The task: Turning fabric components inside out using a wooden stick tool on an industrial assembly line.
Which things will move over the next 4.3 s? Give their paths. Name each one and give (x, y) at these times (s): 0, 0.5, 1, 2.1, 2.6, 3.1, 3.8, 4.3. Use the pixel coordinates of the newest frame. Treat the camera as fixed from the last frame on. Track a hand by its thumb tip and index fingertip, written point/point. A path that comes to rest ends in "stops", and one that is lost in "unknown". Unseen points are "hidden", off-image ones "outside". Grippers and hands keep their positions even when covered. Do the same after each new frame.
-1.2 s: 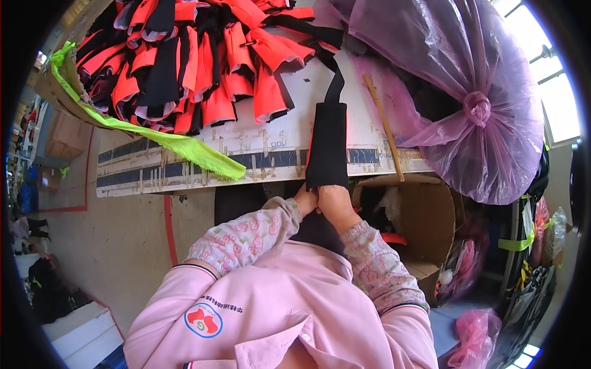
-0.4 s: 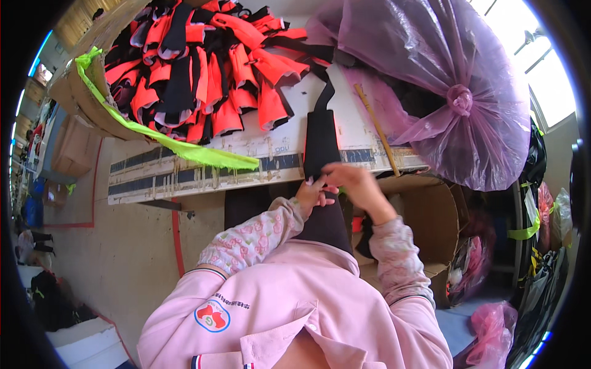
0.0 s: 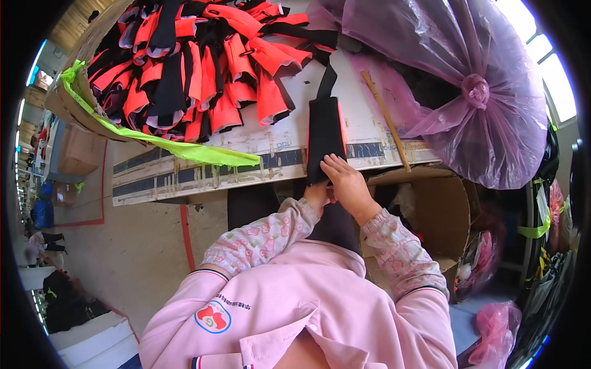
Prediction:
orange and black fabric pouch with strap: (326, 138) (329, 138) (326, 143) (378, 144) (363, 167) (477, 252) (394, 191) (394, 191)
orange and black fabric pouch with strap: (272, 99) (272, 99) (272, 99) (272, 99) (272, 99) (273, 94) (340, 147) (340, 140)
left hand: (330, 176)/(337, 179) (317, 172)/(327, 179) (325, 182)/(327, 186) (336, 162)/(351, 167) (348, 134)/(354, 130) (287, 115)/(272, 94) (327, 183)/(327, 164) (328, 174)/(335, 179)
right hand: (334, 185)/(325, 162) (336, 188)/(327, 168) (318, 171)/(321, 145) (392, 183)/(393, 166) (379, 206)/(382, 193) (500, 252)/(503, 243) (355, 187)/(350, 156) (349, 179)/(348, 155)

